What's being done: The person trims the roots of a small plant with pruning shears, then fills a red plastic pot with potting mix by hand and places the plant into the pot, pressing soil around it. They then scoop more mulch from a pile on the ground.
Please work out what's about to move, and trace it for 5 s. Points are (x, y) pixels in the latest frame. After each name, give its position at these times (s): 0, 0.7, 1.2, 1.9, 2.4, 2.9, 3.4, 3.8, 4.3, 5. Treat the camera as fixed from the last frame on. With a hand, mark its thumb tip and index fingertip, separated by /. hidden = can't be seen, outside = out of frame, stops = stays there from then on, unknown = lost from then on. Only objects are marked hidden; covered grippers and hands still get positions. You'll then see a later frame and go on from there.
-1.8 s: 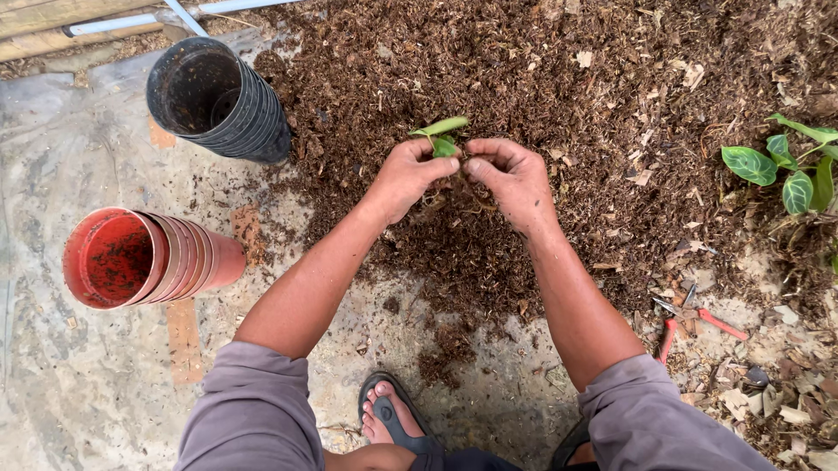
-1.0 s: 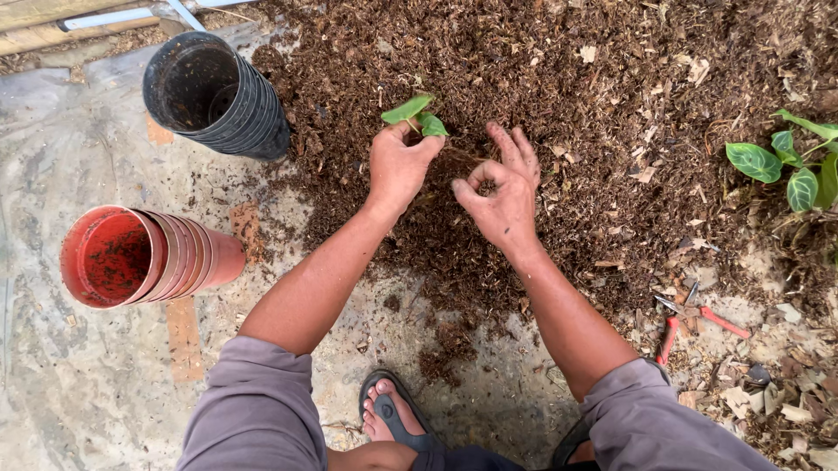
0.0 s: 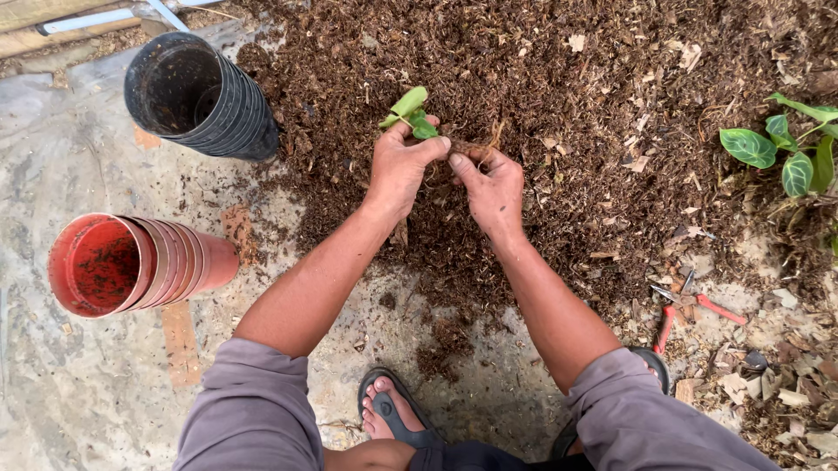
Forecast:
small green seedling: (419, 123) (419, 127) (404, 117) (394, 114) (419, 128) (449, 142) (444, 140) (464, 146) (484, 136) outside
left hand: (445, 147)/(436, 123) (449, 149)/(436, 125) (434, 137)/(419, 107) (426, 133)/(408, 102) (445, 172)/(437, 149) (453, 186)/(453, 148) (454, 186)/(447, 142) (459, 191)/(453, 159) (462, 174)/(463, 135) (478, 251)/(484, 238)
right hand: (455, 159)/(455, 155) (458, 172)/(459, 172) (457, 190)/(466, 154) (464, 191)/(489, 146) (469, 181)/(482, 149) (465, 180)/(478, 148) (482, 174)/(483, 155) (460, 190)/(474, 174) (479, 178)/(483, 170) (804, 249)/(820, 242)

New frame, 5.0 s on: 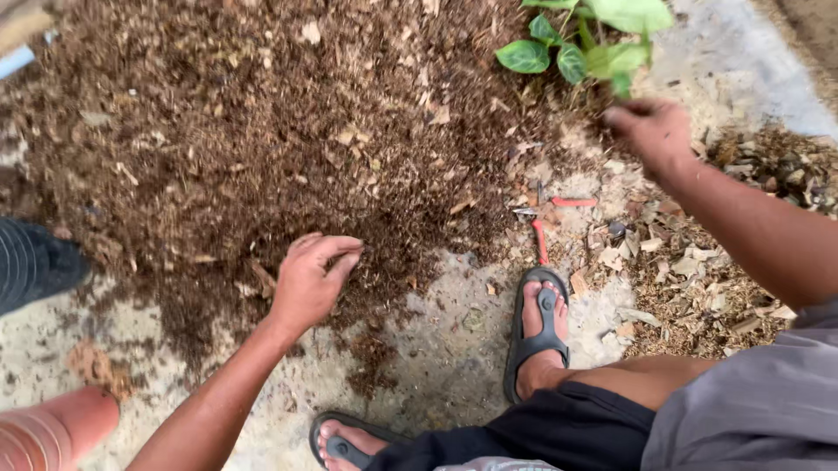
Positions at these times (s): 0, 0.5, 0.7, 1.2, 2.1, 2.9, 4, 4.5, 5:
small green seedling: (618, 72) (620, 81) (621, 84) (623, 93) stops
red-handled pruning shears: (541, 212) (541, 212) (541, 212) (541, 212) (500, 217) (264, 364) (183, 329) (184, 382) (184, 382)
left hand: (355, 256)/(356, 241) (410, 403)/(438, 387) (341, 318)/(350, 313) (152, 190)/(141, 198) (406, 283)/(395, 250) (293, 391)/(296, 386) (206, 351)/(206, 350) (206, 393)/(194, 378) (380, 273)/(381, 255)
right hand: (610, 117)/(620, 105) (543, 249)/(507, 232) (537, 231)/(508, 212) (498, 183)/(483, 167) (523, 225)/(520, 239) (311, 82)/outside (334, 83)/(303, 56) (424, 270)/(412, 278) (655, 164)/(672, 101)

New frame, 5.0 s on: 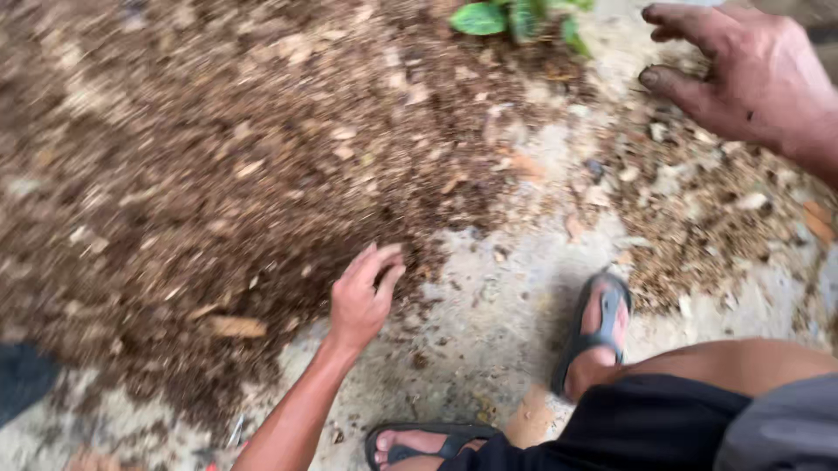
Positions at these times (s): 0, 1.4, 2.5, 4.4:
heap of dry leaves and husk mulch: (700, 203) (734, 177) (723, 187) (748, 190)
left hand: (399, 270)/(395, 252) (649, 66)/(628, 43) (729, 180)/(752, 164) (663, 112)/(643, 90)
right hand: (642, 92)/(646, 29) (772, 240)/(793, 227) (775, 198)/(783, 194) (540, 242)/(533, 213)

